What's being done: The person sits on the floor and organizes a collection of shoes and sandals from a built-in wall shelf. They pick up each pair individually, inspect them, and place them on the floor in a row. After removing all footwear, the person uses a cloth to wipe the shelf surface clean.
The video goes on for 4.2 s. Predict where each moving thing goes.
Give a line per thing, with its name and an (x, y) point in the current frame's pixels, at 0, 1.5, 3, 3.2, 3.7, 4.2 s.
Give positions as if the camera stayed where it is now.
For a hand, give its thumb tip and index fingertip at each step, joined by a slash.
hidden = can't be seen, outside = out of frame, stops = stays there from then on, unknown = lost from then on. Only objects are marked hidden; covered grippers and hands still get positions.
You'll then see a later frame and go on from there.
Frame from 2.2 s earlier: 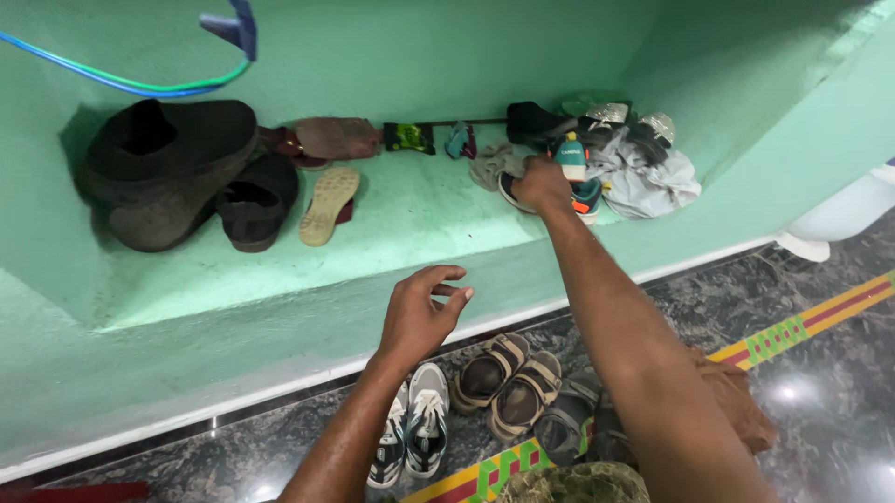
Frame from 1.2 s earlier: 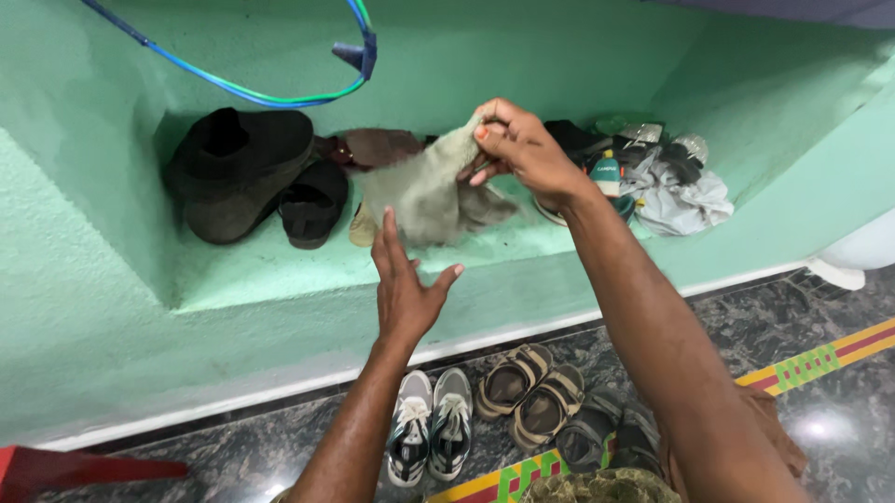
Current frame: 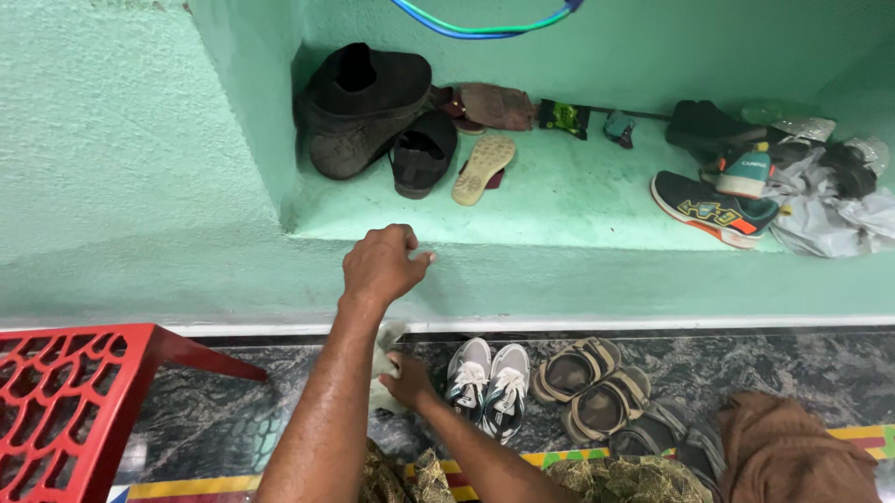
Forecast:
pale green cloth: (383, 370) (317, 230) stops
large black slip-on shoe: (369, 81) (369, 81) (435, 89) (463, 71) (504, 99) (510, 162)
large black slip-on shoe: (358, 142) (358, 142) (381, 120) (402, 112) (423, 119) (409, 119)
left hand: (431, 260)/(410, 252) (377, 167)/(369, 162) (377, 166)/(332, 119) (397, 154)/(357, 110) (415, 128)/(402, 118) (430, 176)/(407, 162)
right hand: (380, 377)/(387, 356) (387, 134)/(391, 105) (433, 129)/(461, 127) (454, 128)/(475, 108) (496, 174)/(511, 146) (506, 236)/(520, 211)

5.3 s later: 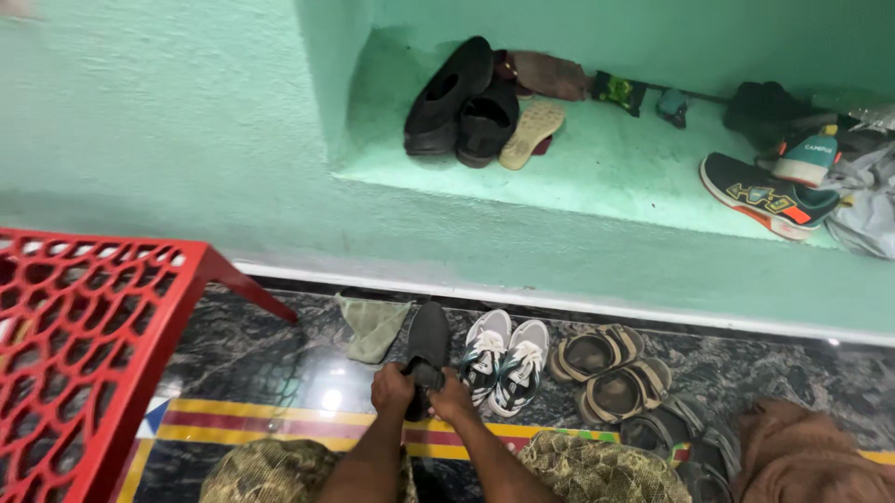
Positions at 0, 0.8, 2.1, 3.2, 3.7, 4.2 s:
pale green cloth: (371, 326) (334, 333) (321, 352) stops
large black slip-on shoe: (425, 352) (449, 334) (432, 354) (432, 354) (432, 354) (443, 350)
large black slip-on shoe: (447, 96) (447, 96) (418, 88) (366, 325) (398, 348) (400, 343)
left hand: (406, 372)/(401, 366) (375, 347)/(361, 349) (371, 166)/(344, 157) (343, 320)/(337, 322) (380, 364)/(375, 352) (409, 339)/(409, 333)
right hand: (428, 392)/(444, 367) (423, 364)/(426, 346) (393, 200)/(406, 172) (385, 333)/(394, 314) (412, 379)/(425, 339) (421, 365)/(431, 338)

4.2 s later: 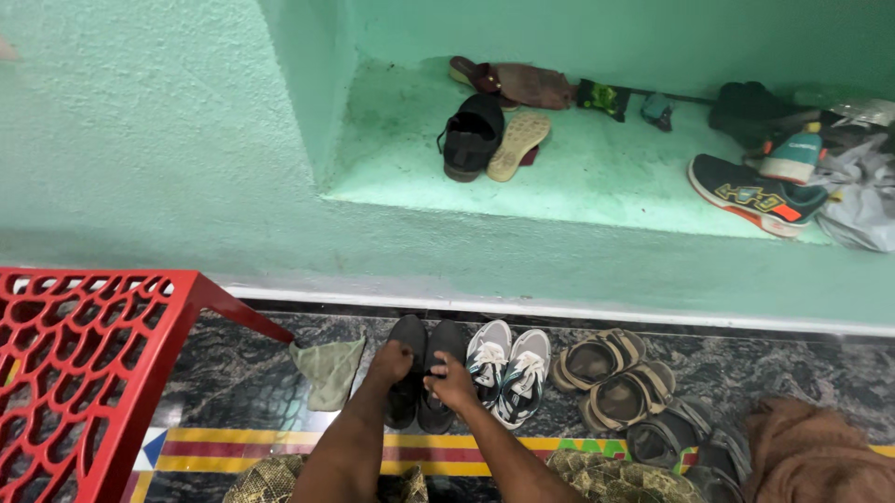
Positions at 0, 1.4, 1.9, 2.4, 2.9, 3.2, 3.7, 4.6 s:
large black slip-on shoe: (443, 366) (471, 401) stops
small black strap shoe: (471, 137) (496, 140) (515, 233) (530, 238) (512, 256) (522, 286) (507, 337) (498, 362)
left hand: (413, 356)/(413, 350) (489, 167)/(475, 152) (505, 284)/(500, 268) (513, 273)/(478, 236) (507, 309)/(489, 264) (516, 329)/(501, 299) (503, 348)/(501, 340) (500, 364)/(496, 354)
right hand: (426, 382)/(435, 354) (527, 249)/(528, 234) (513, 263)/(529, 245) (542, 288)/(547, 252) (525, 298)/(537, 262) (541, 323)/(547, 284) (522, 360)/(527, 344) (514, 371)/(522, 353)

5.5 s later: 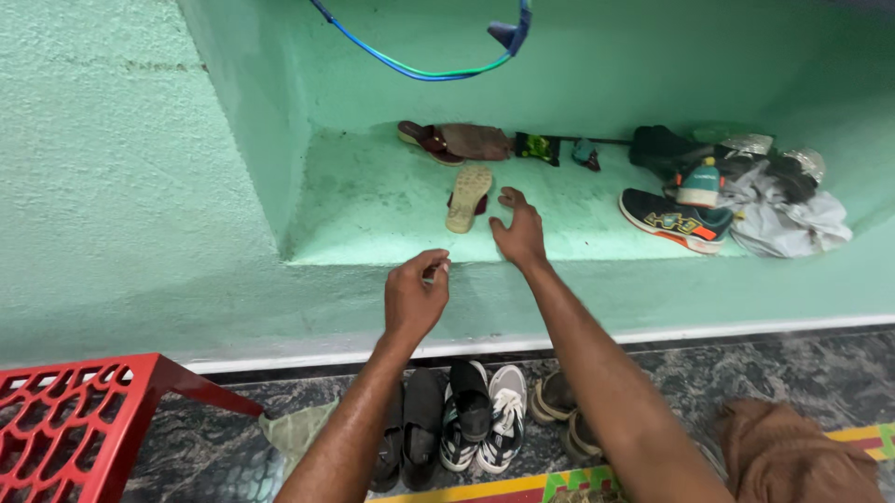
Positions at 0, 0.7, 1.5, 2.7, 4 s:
maroon sandal with beige sole: (468, 197) (471, 199) (458, 186) (459, 192) (353, 417)
maroon sandal with beige sole: (427, 140) (433, 142) (428, 174) (434, 173) (330, 420)
left hand: (445, 266)/(445, 252) (433, 166)/(442, 152) (458, 200)/(443, 180) (441, 183)/(441, 180) (330, 434)/(328, 430)
right hand: (493, 220)/(505, 187) (486, 220)/(502, 181) (481, 220)/(486, 177) (459, 222)/(467, 190) (455, 228)/(457, 221)

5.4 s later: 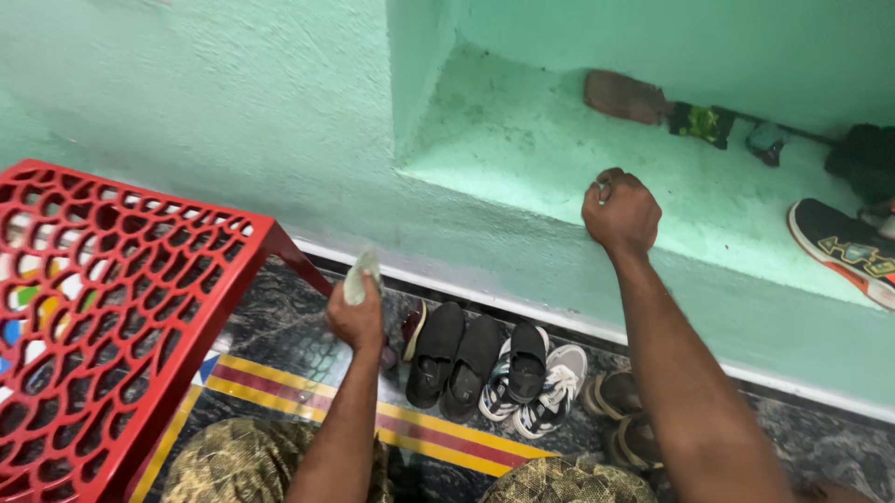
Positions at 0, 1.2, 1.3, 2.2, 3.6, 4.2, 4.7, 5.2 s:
pale green cloth: (361, 275) (208, 244) stops
wide reddish paintbrush: (628, 98) (628, 98) (628, 98) (626, 108) (552, 75) (569, 118) (597, 131) (589, 128)
small teal wrapper: (765, 142) (765, 142) (765, 142) (765, 142) (765, 142) (765, 142) (765, 142) (790, 135)
left hand: (367, 272)/(352, 283) (558, 161)/(539, 128) (564, 153)/(539, 118) (551, 153)/(532, 138) (579, 186)/(574, 178) unknown
right hand: (598, 190)/(600, 182) (602, 187)/(609, 181) (600, 188)/(610, 182) (656, 129)/(663, 106) (589, 115)/(604, 100) (652, 190)/(654, 187) (625, 203)/(642, 186) (737, 160)/(763, 136)

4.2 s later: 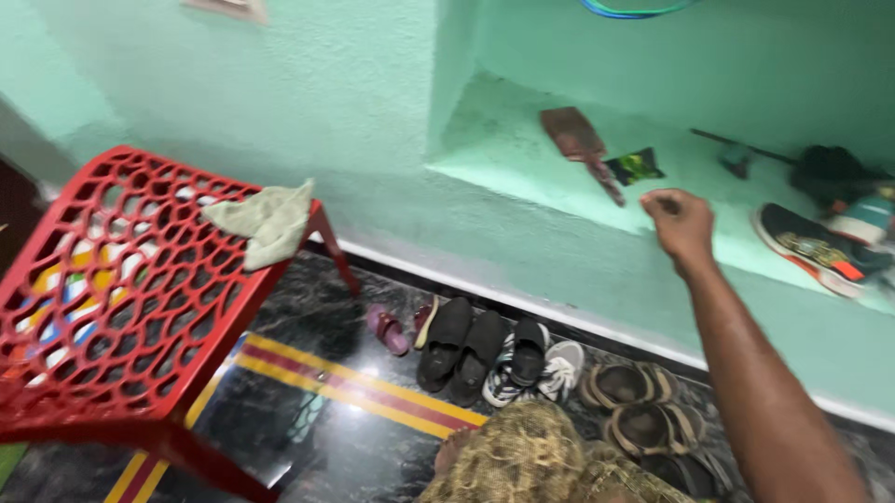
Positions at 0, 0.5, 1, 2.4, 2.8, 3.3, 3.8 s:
wide reddish paintbrush: (576, 140) (601, 152) (597, 147) (500, 187) (360, 262) (304, 301) (325, 340)
green and black packet: (633, 168) (633, 168) (633, 168) (604, 201) (451, 286) (415, 300) hidden
small teal wrapper: (736, 159) (736, 159) (767, 162) (629, 200) (477, 279) (439, 292) (410, 306)
right hand: (645, 200)/(647, 199) (624, 213)/(639, 200) (725, 185)/(748, 166) (617, 204)/(626, 190) (476, 285)/(473, 269) (432, 301)/(437, 286) (426, 291)/(435, 279)

